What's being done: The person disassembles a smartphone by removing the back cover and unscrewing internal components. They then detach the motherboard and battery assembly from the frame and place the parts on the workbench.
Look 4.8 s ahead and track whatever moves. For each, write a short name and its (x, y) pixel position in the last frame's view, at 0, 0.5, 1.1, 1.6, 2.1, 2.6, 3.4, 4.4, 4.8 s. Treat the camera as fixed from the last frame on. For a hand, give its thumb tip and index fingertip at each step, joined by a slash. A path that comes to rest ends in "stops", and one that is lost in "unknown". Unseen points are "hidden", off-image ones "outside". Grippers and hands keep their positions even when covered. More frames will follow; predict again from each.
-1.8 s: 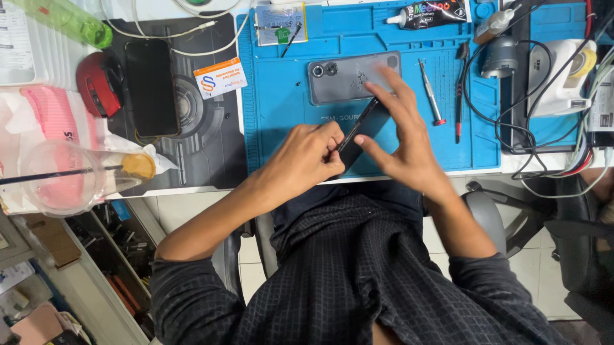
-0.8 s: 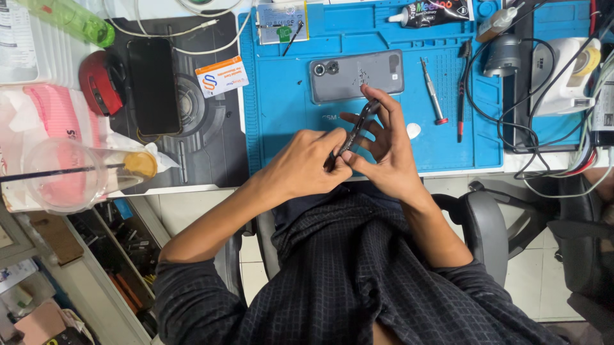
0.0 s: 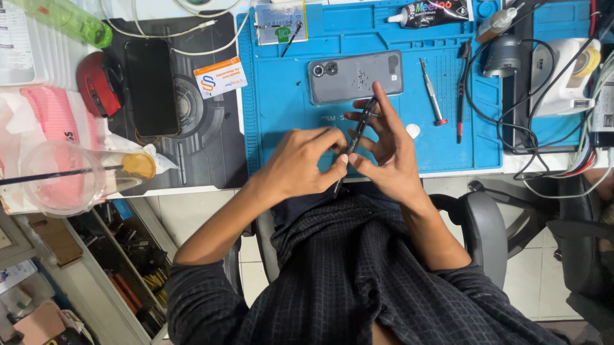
black smartphone with exposed battery: (354, 142) (353, 147) (348, 147) (349, 150) (357, 149) (360, 153) (363, 154) (426, 174) (433, 180)
left hand: (344, 159)/(337, 150) (357, 129)/(378, 97) (356, 122)/(369, 93) (355, 124)/(368, 87) (365, 129)/(365, 101) (372, 144)/(372, 101) (386, 154)/(365, 107) (382, 126)/(416, 100) (386, 138)/(415, 105)
right hand: (348, 156)/(375, 82) (350, 154)/(375, 83) (349, 148)/(367, 76) (350, 149)/(363, 82) (353, 153)/(364, 88) (358, 165)/(367, 98) (369, 173)/(375, 111) (466, 166)/(440, 91) (479, 170)/(444, 101)

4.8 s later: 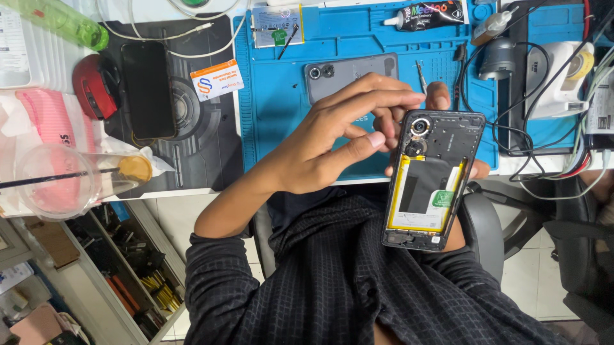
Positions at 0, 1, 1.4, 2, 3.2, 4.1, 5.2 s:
black smartphone with exposed battery: (432, 179) (405, 146) (345, 126) (341, 120) (339, 121) (345, 135) (337, 137)
silver precision screwdriver with red cap: (422, 80) (422, 80) (422, 80) (446, 79) (376, 118) (396, 101) hidden
left hand: (385, 138)/(413, 104) (368, 113)/(379, 84) (305, 98)/(326, 93) (296, 87)/(333, 51) (301, 97)/(338, 60) (354, 129)/(369, 83) (317, 105)/(362, 83)
right hand: (477, 170)/(442, 101) (431, 111)/(389, 80) (383, 96)/(379, 91) (444, 92)/(449, 91) (392, 126)/(389, 110) (388, 109)/(388, 75) unknown

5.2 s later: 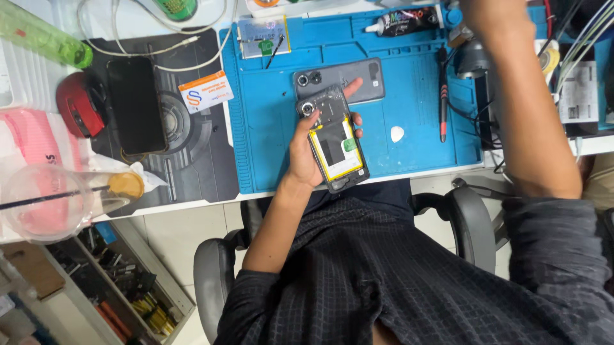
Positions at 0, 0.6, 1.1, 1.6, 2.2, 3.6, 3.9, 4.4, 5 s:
black smartphone with exposed battery: (334, 139) (330, 141) (331, 139) (344, 128) (344, 108) stops
silver precision screwdriver with red cap: hidden hidden hidden hidden (354, 103) (370, 105) (360, 100) (359, 104) (366, 99)
left hand: (314, 109)/(355, 85) (314, 110)/(351, 90) (311, 106)/(351, 87) (308, 90)/(357, 78) (301, 78)/(340, 42) (300, 84)/(338, 49) stops

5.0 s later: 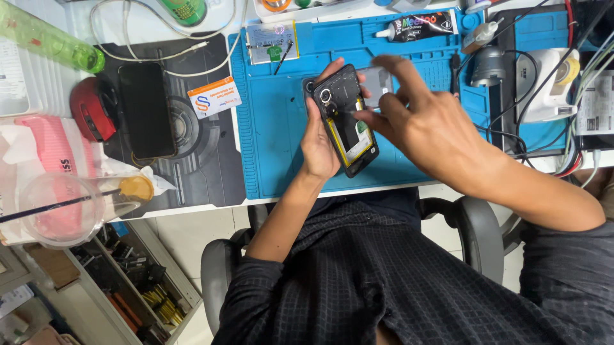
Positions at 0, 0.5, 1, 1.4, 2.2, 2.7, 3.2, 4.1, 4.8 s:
silver precision screwdriver with red cap: (369, 114) (380, 112) (377, 113) (378, 114) (380, 113) (380, 112) (380, 113) (376, 108) (381, 105)
left hand: (302, 99)/(340, 66) (305, 100)/(343, 66) (306, 100)/(342, 66) (305, 99)/(341, 64) (305, 98)/(341, 66) (305, 97)/(340, 66) (304, 98)/(341, 66) (305, 88)/(350, 66) (305, 87)/(351, 64)
right hand: (367, 126)/(382, 99) (371, 130)/(387, 92) (376, 129)/(383, 97) (375, 135)/(383, 101) (378, 128)/(368, 103) (382, 122)/(374, 105) (374, 122)/(373, 105) (372, 114)/(377, 105) (373, 113)/(376, 102)

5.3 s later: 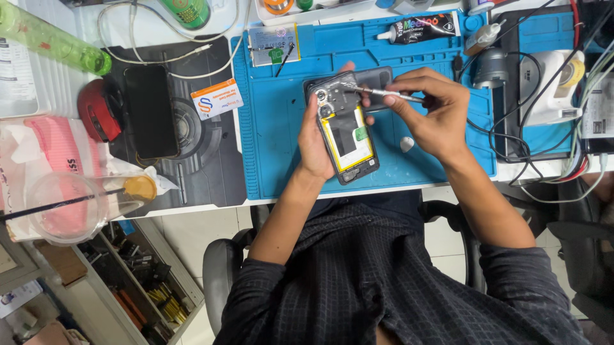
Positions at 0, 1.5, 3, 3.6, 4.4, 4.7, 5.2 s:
black smartphone with exposed battery: (344, 128) (342, 129) (331, 132) (338, 124) (342, 125) (346, 128) (353, 131)
left hand: (307, 92)/(351, 71) (358, 105)/(351, 85) (290, 95)/(333, 83) (309, 110)/(334, 76) (328, 116)/(340, 84) (336, 121)/(347, 88) (352, 125)/(357, 97)
right hand: (384, 99)/(388, 87) (365, 107)/(362, 93) (373, 96)/(371, 75) (327, 155)/(350, 92) (334, 154)/(357, 88) (335, 159)/(351, 95) (345, 159)/(364, 104)

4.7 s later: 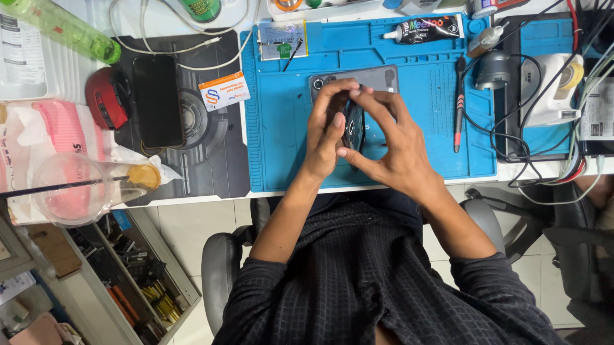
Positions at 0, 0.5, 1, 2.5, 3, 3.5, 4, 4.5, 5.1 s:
black smartphone with exposed battery: (352, 125) (358, 128) (360, 129) (364, 136) (374, 139) (398, 135) (405, 134) (396, 136) (380, 132)
left hand: (342, 117)/(353, 85) (358, 122)/(364, 94) (358, 123)/(367, 92) (362, 130)/(371, 102) (374, 138)/(377, 109) (388, 161)/(399, 102) (392, 158)/(406, 101) (388, 155)/(403, 98) (383, 154)/(385, 89)
right hand: (339, 155)/(358, 91) (350, 155)/(371, 101) (350, 157)/(365, 104) (362, 161)/(373, 106) (372, 164)/(384, 113) (389, 161)/(404, 108) (397, 157)/(407, 103) (396, 162)/(403, 103) (381, 161)/(404, 92)

